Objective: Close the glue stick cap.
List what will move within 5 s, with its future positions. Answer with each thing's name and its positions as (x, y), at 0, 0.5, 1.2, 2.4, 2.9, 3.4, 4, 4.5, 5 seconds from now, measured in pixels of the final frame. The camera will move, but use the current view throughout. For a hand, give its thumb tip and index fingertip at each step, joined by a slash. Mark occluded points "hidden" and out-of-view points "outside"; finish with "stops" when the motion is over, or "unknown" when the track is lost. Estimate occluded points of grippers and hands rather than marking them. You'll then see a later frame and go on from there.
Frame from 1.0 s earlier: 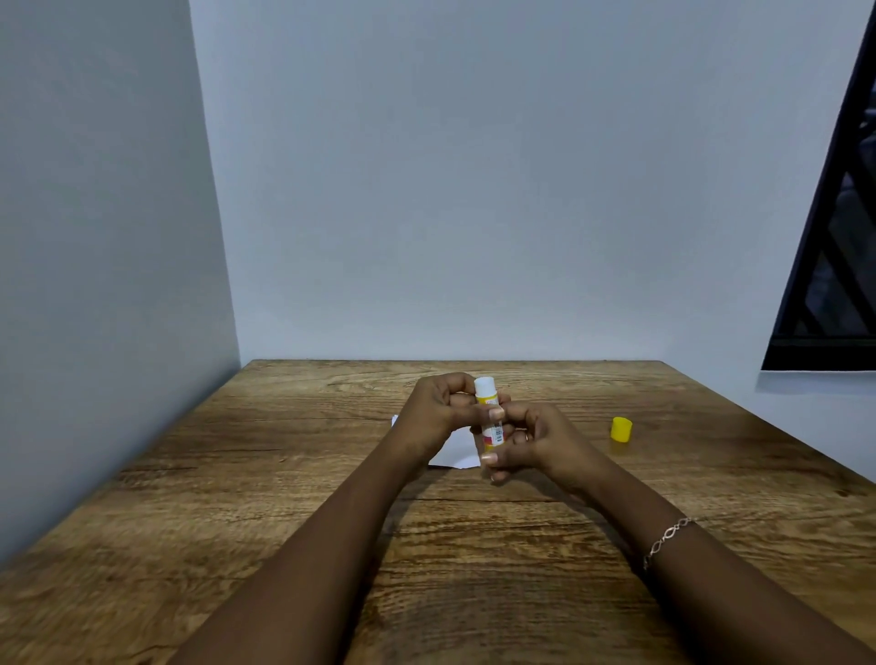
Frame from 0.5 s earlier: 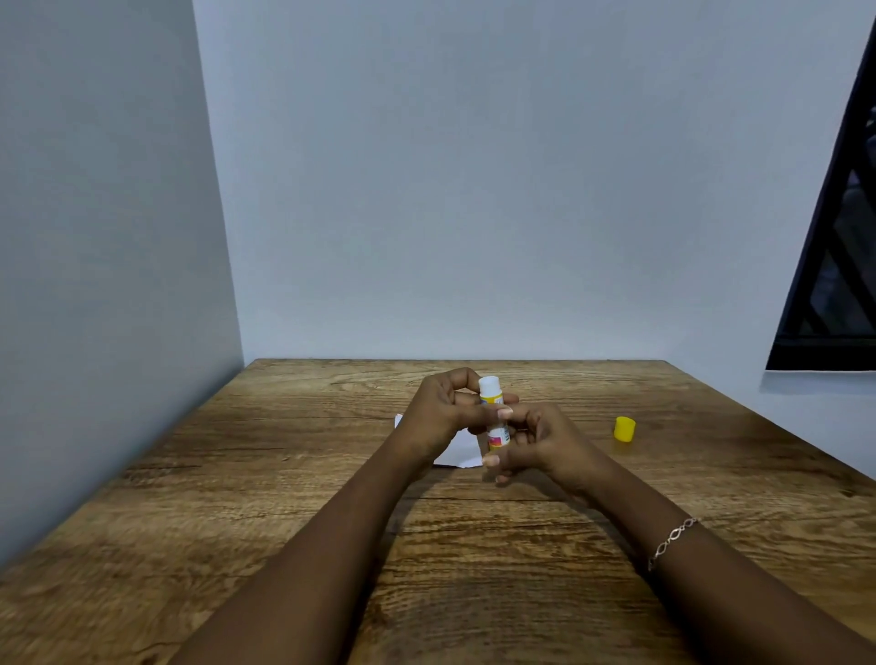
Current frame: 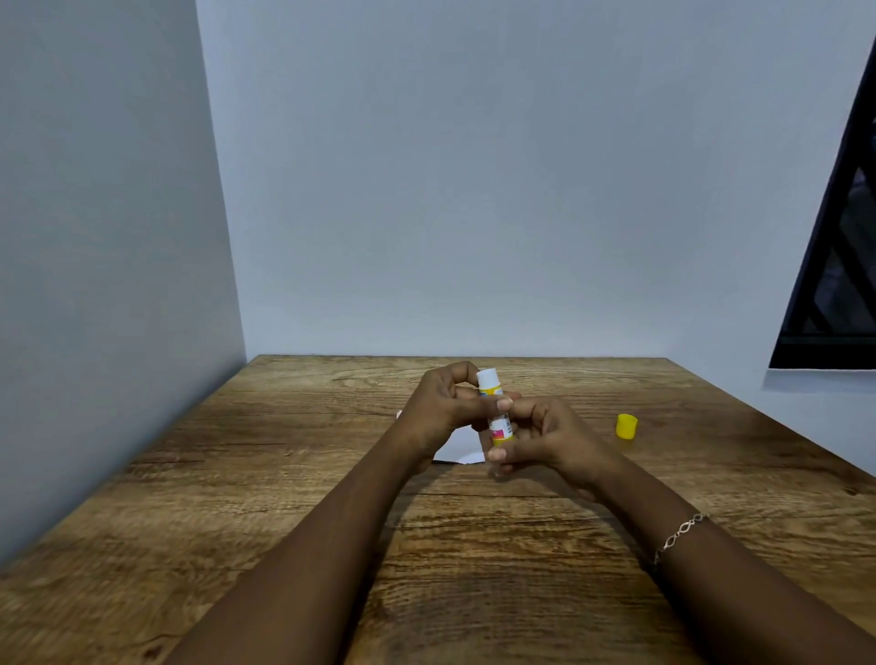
white and yellow glue stick: (495, 410) (495, 412) (483, 406) (477, 403) (485, 403) (485, 408) (485, 405) (500, 409) (497, 408)
yellow glue stick cap: (627, 426) (627, 426) hidden (518, 390) (513, 395) (517, 397) (516, 396) (525, 404) (526, 394)
left hand: (507, 405)/(493, 396) (509, 409)/(494, 397) (502, 398)/(477, 387) (495, 414)/(491, 398) (496, 409)/(501, 387) (492, 410)/(500, 397) (493, 409)/(503, 397) (500, 407)/(511, 395) (505, 410)/(510, 407)
right hand: (487, 461)/(474, 433) (488, 459)/(476, 434) (550, 429)/(536, 402) (516, 398)/(503, 378) (509, 401)/(500, 384) (510, 401)/(505, 385) (507, 401)/(505, 388) (521, 382)/(538, 419) (517, 393)/(519, 397)

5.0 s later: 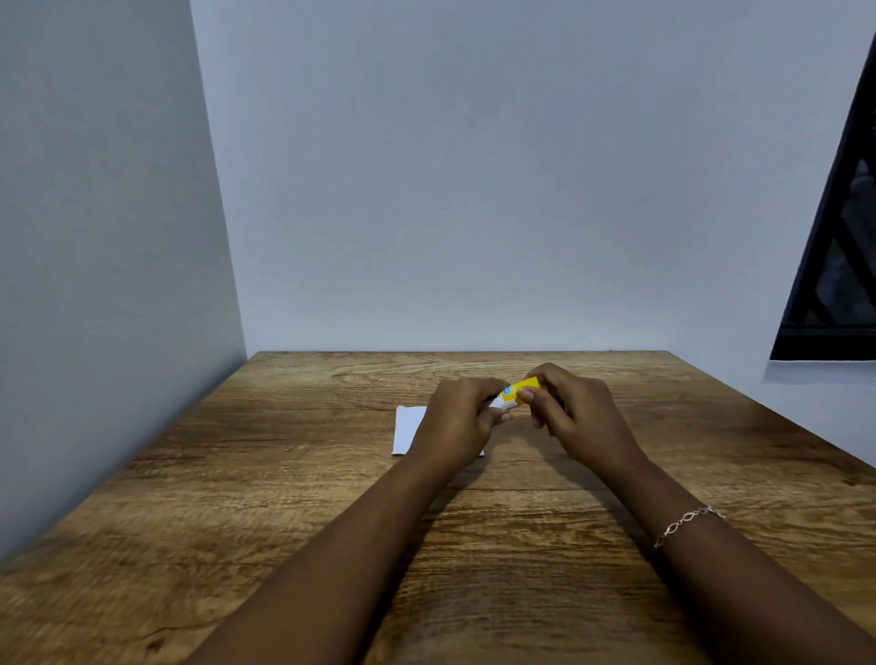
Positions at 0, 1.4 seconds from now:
white and yellow glue stick: (498, 402) (523, 417)
left hand: (506, 404)/(511, 401) (496, 442)/(462, 406)
right hand: (518, 386)/(520, 391) (507, 453)/(539, 409)

